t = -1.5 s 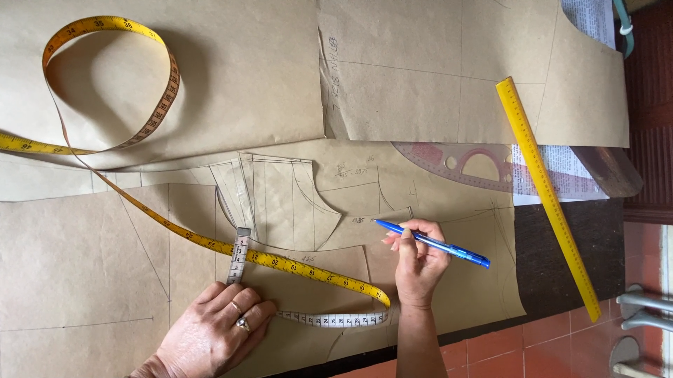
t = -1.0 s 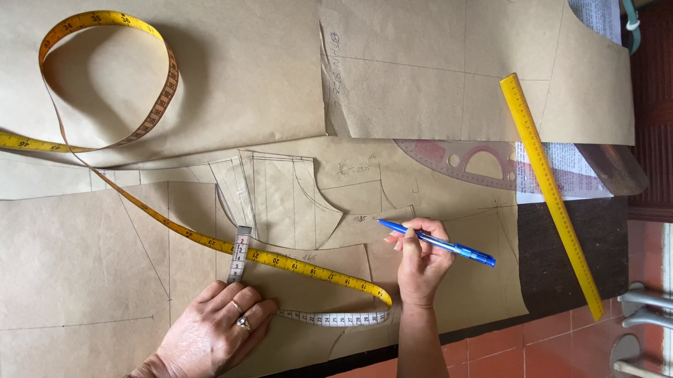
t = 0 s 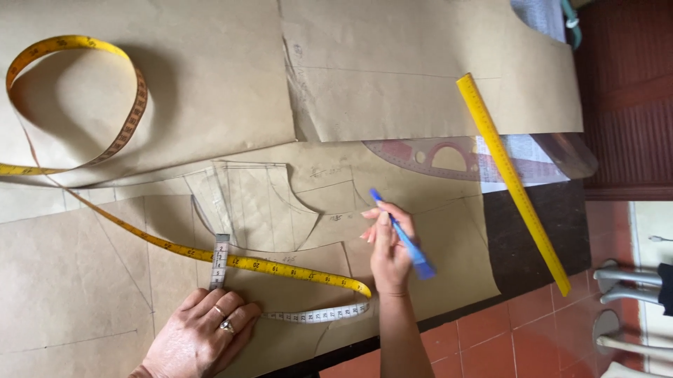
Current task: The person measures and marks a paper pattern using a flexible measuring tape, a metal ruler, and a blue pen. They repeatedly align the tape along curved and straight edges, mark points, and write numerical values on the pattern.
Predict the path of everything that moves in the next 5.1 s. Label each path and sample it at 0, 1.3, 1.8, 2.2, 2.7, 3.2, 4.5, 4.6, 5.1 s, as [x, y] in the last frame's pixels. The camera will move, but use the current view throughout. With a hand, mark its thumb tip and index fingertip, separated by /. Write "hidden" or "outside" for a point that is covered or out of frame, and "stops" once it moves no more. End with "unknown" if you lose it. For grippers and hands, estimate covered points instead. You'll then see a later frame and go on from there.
yellow and white measuring tape: [147, 237] [201, 258] [276, 280] [305, 246] [313, 239] [266, 232] [248, 226] stops
blue pen: [402, 234] [300, 182] stops
left hand: [254, 318]/[256, 307] [363, 249]/[356, 245] [429, 258]/[425, 243] [399, 259]/[400, 249] [399, 244]/[406, 239] [353, 206]/[373, 206] [348, 190]/[361, 188] stops
right hand: [383, 217]/[379, 206] [400, 266]/[399, 259] [434, 269]/[420, 254] [457, 260]/[457, 237] [417, 245]/[414, 241] [399, 221]/[401, 227] [384, 207]/[390, 213] stops

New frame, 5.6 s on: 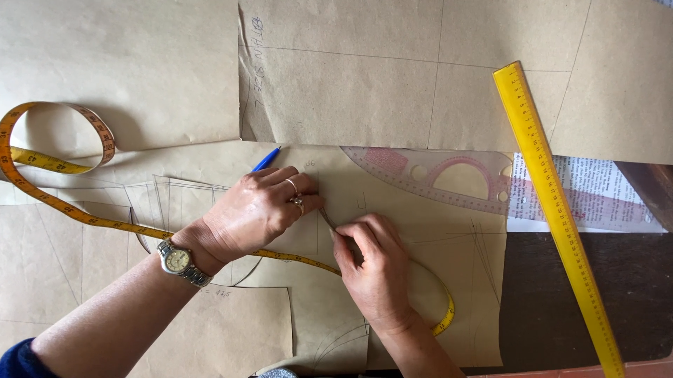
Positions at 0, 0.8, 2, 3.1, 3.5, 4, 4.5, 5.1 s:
yellow and white measuring tape: [147, 231] [138, 227] [138, 228] [161, 231] [163, 231] [167, 233] [176, 235] [184, 236]
left hand: [301, 197]/[315, 202] [306, 195]/[318, 200] [316, 197]/[311, 201] [326, 209]/[316, 220] [322, 206]/[314, 219] [325, 205]/[323, 215] [354, 228]/[341, 234] [350, 225]/[337, 237]
right hand: [339, 229]/[341, 238] [340, 227]/[343, 235] [349, 228]/[347, 237] [360, 241]/[360, 243] [364, 238]/[363, 242] [372, 237]/[365, 245] [368, 242]/[365, 241] [392, 244]/[388, 247]

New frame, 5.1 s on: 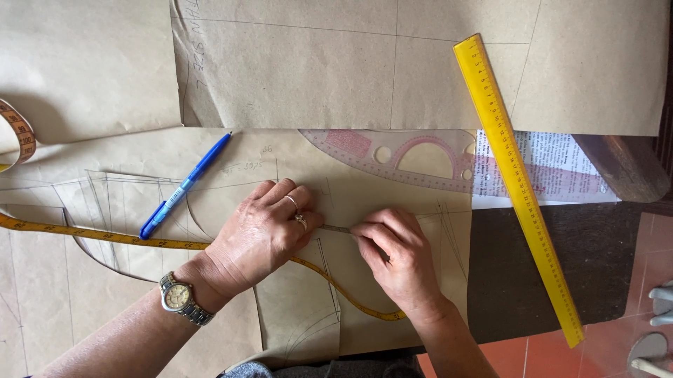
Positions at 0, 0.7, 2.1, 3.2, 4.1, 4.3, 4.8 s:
yellow and white measuring tape: [121, 238] [126, 239] [145, 241] [154, 241] [160, 241] [161, 242] [172, 242]
left hand: [311, 214]/[298, 227] [323, 220]/[313, 227] [346, 226]/[334, 233] [368, 230]/[361, 233] [363, 226]/[368, 226] [385, 230]/[393, 222] [388, 231]/[393, 226]
right hand: [357, 231]/[352, 234] [357, 228]/[356, 233] [395, 226]/[391, 230] [418, 225]/[413, 227] [420, 221]/[416, 222] [418, 222]/[414, 221] [426, 220]/[421, 217]

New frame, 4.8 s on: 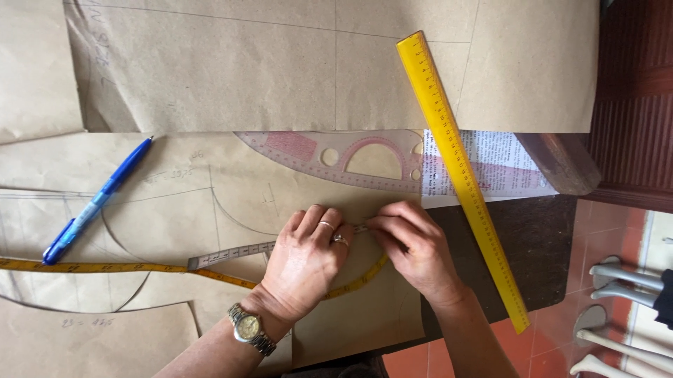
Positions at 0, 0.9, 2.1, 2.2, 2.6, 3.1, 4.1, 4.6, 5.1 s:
yellow and white measuring tape: [79, 268] [134, 260] [153, 256] [149, 259] [145, 264] [142, 260] [151, 255] [167, 247] [175, 243]
left hand: [337, 238]/[342, 232] [340, 224]/[342, 235] [349, 223]/[349, 229] [349, 224]/[348, 231] [346, 223]/[347, 233] [350, 223]/[346, 234] [364, 219]/[364, 224] stops
right hand: [374, 225]/[369, 222] [414, 217]/[408, 216] [417, 213]/[410, 212] [418, 213]/[410, 211] [417, 215]/[411, 213] [383, 223]/[383, 219] [385, 215]/[384, 215] [410, 210]/[408, 209] [410, 212]/[408, 210]

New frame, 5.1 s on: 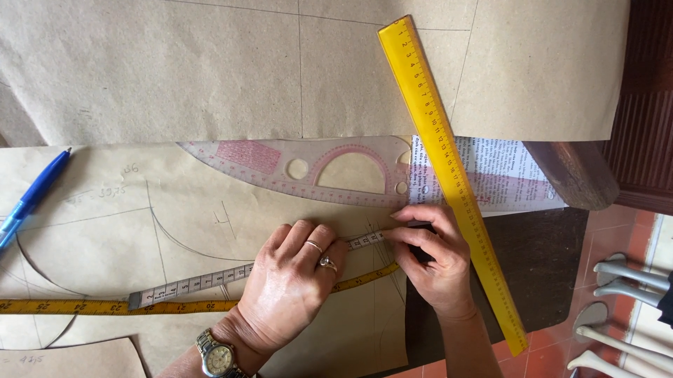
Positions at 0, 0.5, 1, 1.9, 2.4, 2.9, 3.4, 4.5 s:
yellow and white measuring tape: [55, 307] [59, 305] [57, 306] outside outside outside outside outside
blue pen: [23, 209] [23, 209] [23, 209] [23, 209] [23, 214] [401, 300] [377, 286] [349, 292]
left hand: [332, 244]/[335, 250] [329, 243]/[335, 252] [332, 241]/[337, 252] [336, 269]/[333, 265] [228, 369]/[246, 337] outside [178, 373]/[200, 345] outside
right hand: [390, 234]/[387, 233] [391, 233]/[386, 233] [390, 234]/[386, 235] [361, 250]/[351, 216] [37, 164]/[30, 193] [319, 272]/[335, 260] [316, 277]/[318, 260] [299, 288]/[294, 279]

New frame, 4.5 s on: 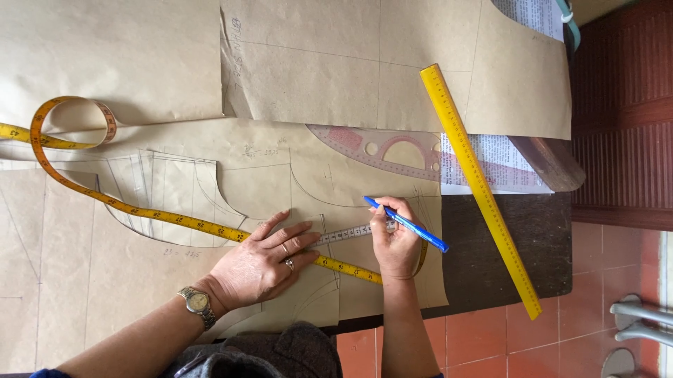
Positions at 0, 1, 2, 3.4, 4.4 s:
blue pen: [406, 224] [415, 221] [420, 221] [415, 215] [448, 223]
left hand: [301, 264]/[314, 256] [293, 261]/[306, 253] [302, 262]/[311, 255] [124, 360]/[140, 343] [314, 267]/[326, 241]
right hand: [379, 208]/[376, 202] [384, 209]/[380, 202] [390, 207]/[390, 203] [390, 199]/[393, 192] [441, 206]/[440, 190]

